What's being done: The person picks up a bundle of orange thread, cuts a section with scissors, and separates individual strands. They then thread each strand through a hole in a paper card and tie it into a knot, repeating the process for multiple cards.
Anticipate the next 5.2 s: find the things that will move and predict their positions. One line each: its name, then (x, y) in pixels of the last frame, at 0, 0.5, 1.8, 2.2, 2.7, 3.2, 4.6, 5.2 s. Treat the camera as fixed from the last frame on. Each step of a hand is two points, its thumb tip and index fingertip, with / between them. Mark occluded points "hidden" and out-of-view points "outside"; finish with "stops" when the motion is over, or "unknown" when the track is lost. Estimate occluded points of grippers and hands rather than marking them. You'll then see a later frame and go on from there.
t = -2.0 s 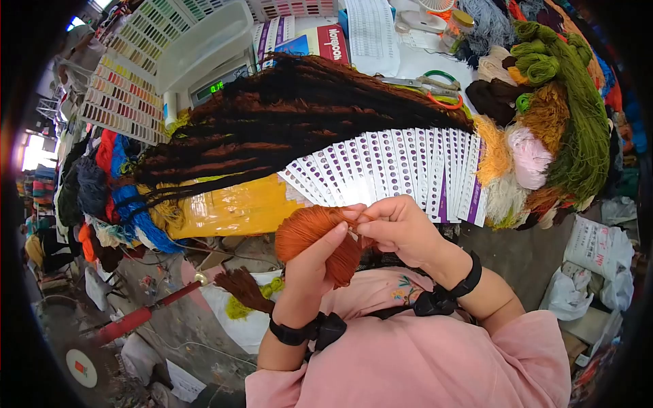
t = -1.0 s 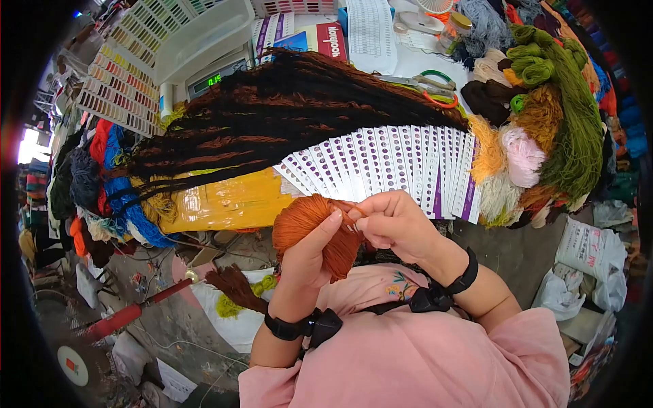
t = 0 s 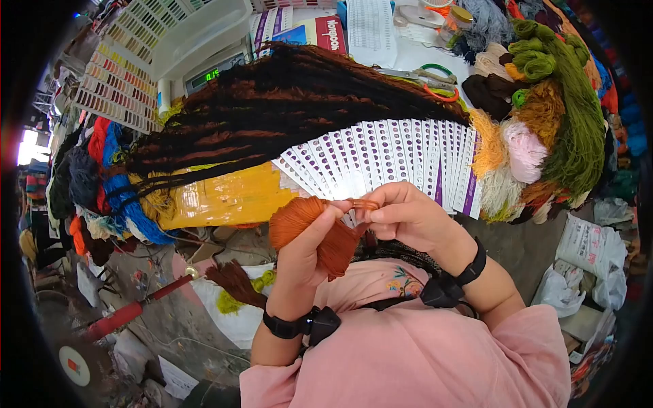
orange thread bundle: (309, 230) (312, 228) (317, 226) (316, 226) (316, 229) (318, 227) hidden (200, 295)
length of orange thread: hidden hidden hidden hidden hidden hidden (559, 41) (532, 86)
left hand: (325, 211)/(338, 199) (324, 207)/(343, 193) (335, 209)/(343, 197) (331, 207)/(339, 198) (326, 208)/(345, 198) (341, 215)/(349, 199) (169, 295)/(164, 287) (140, 321)/(145, 326)
right hand: (371, 213)/(363, 213) (354, 215)/(344, 213) (358, 209)/(350, 207) (358, 212)/(350, 212) (367, 206)/(353, 203) (359, 217)/(354, 217) unknown

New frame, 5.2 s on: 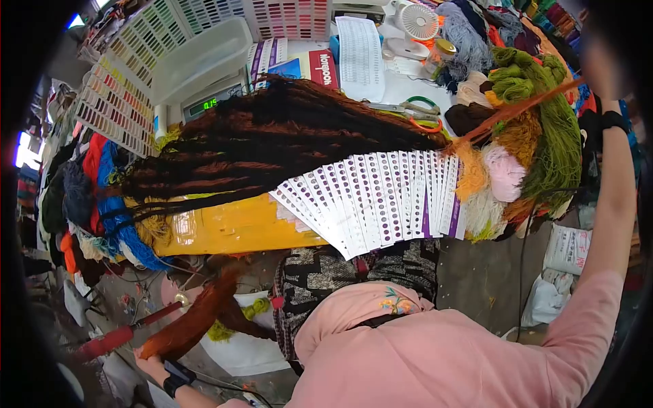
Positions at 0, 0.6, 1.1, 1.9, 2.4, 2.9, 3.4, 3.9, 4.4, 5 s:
orange thread bundle: (194, 321) (249, 239) (276, 223) (290, 219) (293, 216) (287, 219) (290, 211) (289, 215) (241, 266) (274, 279)
scissors with orange and green handles: (404, 111) (404, 111) (404, 111) (404, 111) (404, 110) (410, 104) (434, 144) (394, 215) (408, 103) (405, 117)
length of orange thread: (510, 112) (348, 194) (449, 169) (468, 167) (441, 179) (441, 179) (441, 179) (441, 179) (441, 179) (526, 105)
left hand: (134, 345)/(140, 350) (284, 234)/(270, 166) (314, 224)/(311, 228) (320, 218)/(319, 225) (327, 213)/(325, 219) (321, 209)/(322, 222) (319, 196)/(322, 209) (321, 205)/(321, 214) (228, 262)/(234, 259) (237, 306)/(234, 291)
right hand: (588, 40)/(590, 38) (319, 142)/(350, 175) (592, 113)/(590, 117) (521, 97)/(522, 96) (421, 114)/(416, 104) (429, 108)/(425, 93) (454, 138)/(443, 162) (393, 206)/(410, 228) (409, 114)/(423, 106) (555, 19)/(555, 29)

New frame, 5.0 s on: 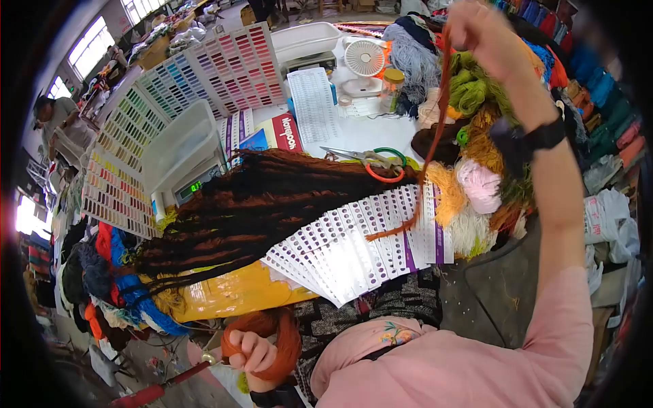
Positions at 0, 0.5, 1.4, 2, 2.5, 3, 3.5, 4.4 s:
orange thread bundle: (261, 335) (231, 356) (160, 331) (141, 348) (170, 333) (162, 336) (206, 313) (241, 313)
length of orange thread: (437, 138) (206, 262) (215, 305) (249, 261) (298, 299) (179, 281) (114, 292) (279, 289)
left hand: (236, 357)/(231, 346) (214, 356)/(220, 362) (175, 312)/(181, 311) (139, 334)/(141, 332) (184, 319)/(187, 322) (166, 319)/(170, 315) (199, 285)/(206, 280) (277, 308)/(275, 292)

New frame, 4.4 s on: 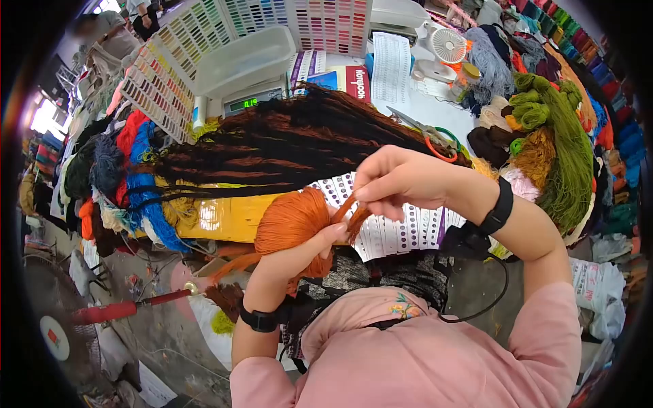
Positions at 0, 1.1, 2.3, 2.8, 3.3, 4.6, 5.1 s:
orange thread bundle: (292, 224) (259, 224) (278, 202) (267, 205) (255, 206) (57, 281) (49, 283)
length of orange thread: (345, 209) (428, 144) (387, 159) (377, 163) (367, 167) (221, 200) (221, 200)
white and purple punched card: (346, 228) (346, 228) (332, 223) (325, 222) (325, 226) (324, 215) (324, 215)
left hand: (340, 227)/(338, 212) (292, 199)/(294, 196) (300, 187)/(304, 192) (265, 187)/(274, 178) (268, 188)/(269, 193) unknown
right hand: (361, 197)/(366, 205) (368, 157)/(368, 157) (312, 196)/(311, 181) (309, 189)/(310, 186) (307, 196)/(311, 183) (173, 300)/(138, 260) (238, 247)/(243, 248)

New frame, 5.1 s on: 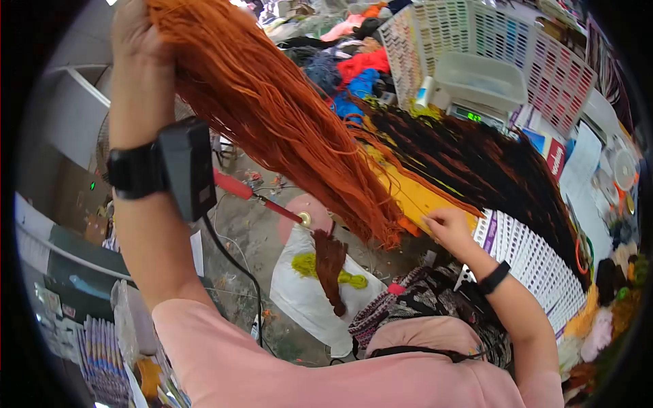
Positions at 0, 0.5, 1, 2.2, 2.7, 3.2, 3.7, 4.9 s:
orange thread bundle: (260, 102) (198, 106) (481, 241) (496, 252) (493, 254) stops
right hand: (426, 220)/(427, 224) (428, 259)/(428, 255) (524, 243)/(515, 244) (526, 259)/(518, 254) (530, 258)/(524, 254) (522, 267)/(517, 265) (507, 282)/(503, 281) (520, 273)/(517, 269)

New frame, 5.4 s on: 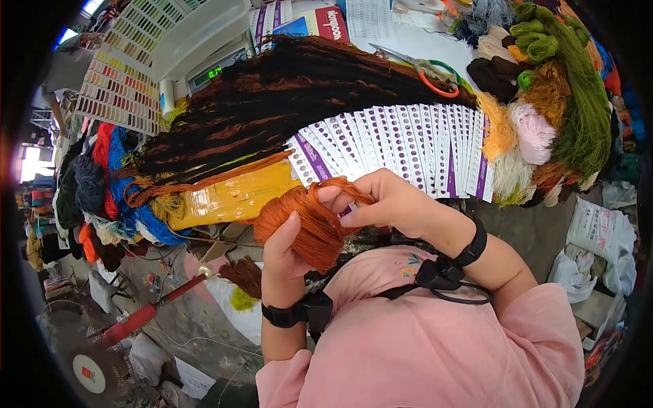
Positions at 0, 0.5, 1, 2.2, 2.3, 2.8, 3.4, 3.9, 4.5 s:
orange thread bundle: (299, 221) (298, 220) (273, 228) (265, 180) (274, 170) (274, 170) (262, 174) (272, 160) (195, 218)
length of orange thread: (346, 186) (345, 186) (346, 193) (395, 90) (387, 91) (385, 94) (375, 99) (378, 98) (239, 169)
left hand: (291, 213)/(330, 188) (290, 208)/(324, 184) (289, 221)/(300, 203) (295, 145)/(296, 144) (304, 137)/(308, 141) (300, 146)/(308, 151) (274, 146)/(276, 149) (289, 152)/(298, 128) (164, 186)/(167, 192)
right hand: (345, 219)/(337, 216) (351, 215)/(347, 212) (372, 210)/(368, 210) (320, 120)/(321, 119) (316, 130)/(318, 127) (310, 162)/(303, 136) (307, 152)/(306, 135) (307, 140)/(311, 143) (305, 153)/(305, 131)

